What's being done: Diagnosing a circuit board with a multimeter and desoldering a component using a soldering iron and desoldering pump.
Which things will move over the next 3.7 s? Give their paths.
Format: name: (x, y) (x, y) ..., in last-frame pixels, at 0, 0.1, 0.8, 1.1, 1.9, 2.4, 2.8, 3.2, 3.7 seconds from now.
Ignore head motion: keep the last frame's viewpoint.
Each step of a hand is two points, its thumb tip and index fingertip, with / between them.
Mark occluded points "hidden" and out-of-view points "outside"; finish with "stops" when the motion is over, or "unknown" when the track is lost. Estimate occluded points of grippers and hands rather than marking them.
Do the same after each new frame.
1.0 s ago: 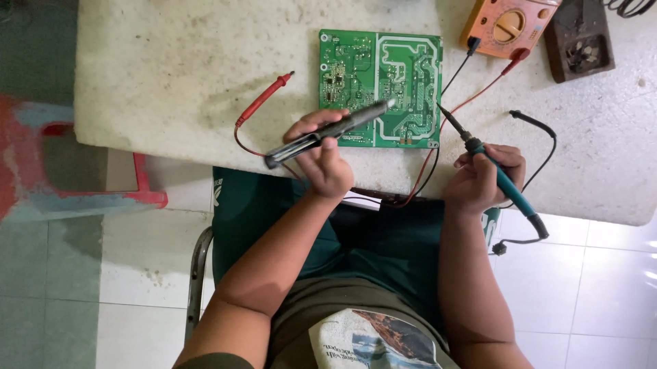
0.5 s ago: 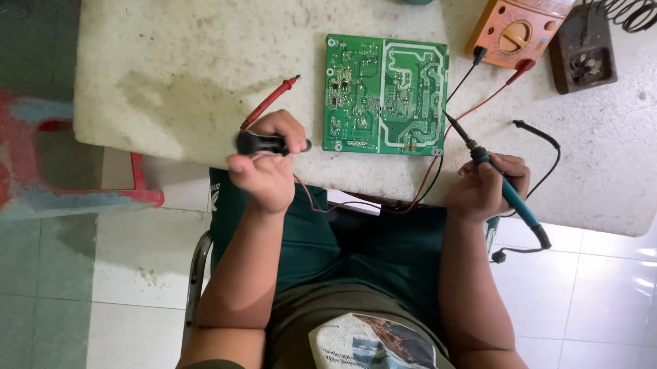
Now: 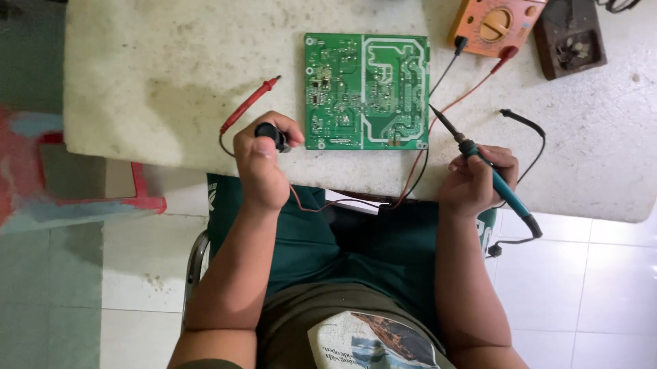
black and silver desoldering pump: (272, 137) (274, 136) (305, 111) (262, 116) (290, 131) (330, 124) (328, 138) (325, 143) (326, 143)
left hand: (266, 136)/(303, 143) (266, 133)/(304, 126) (305, 121)/(309, 106) (265, 111)/(277, 105) (313, 131)/(293, 119) (331, 127)/(320, 114) (332, 142)/(319, 126) (332, 143)/(319, 131) (332, 145)/(321, 134)
right hand: (472, 160)/(483, 161) (473, 161)/(483, 162) (475, 161)/(485, 162) (475, 159)/(485, 160) (478, 161)/(486, 152) (476, 169)/(481, 162) (467, 166)/(472, 164) (461, 168)/(467, 166) (460, 168)/(466, 166)

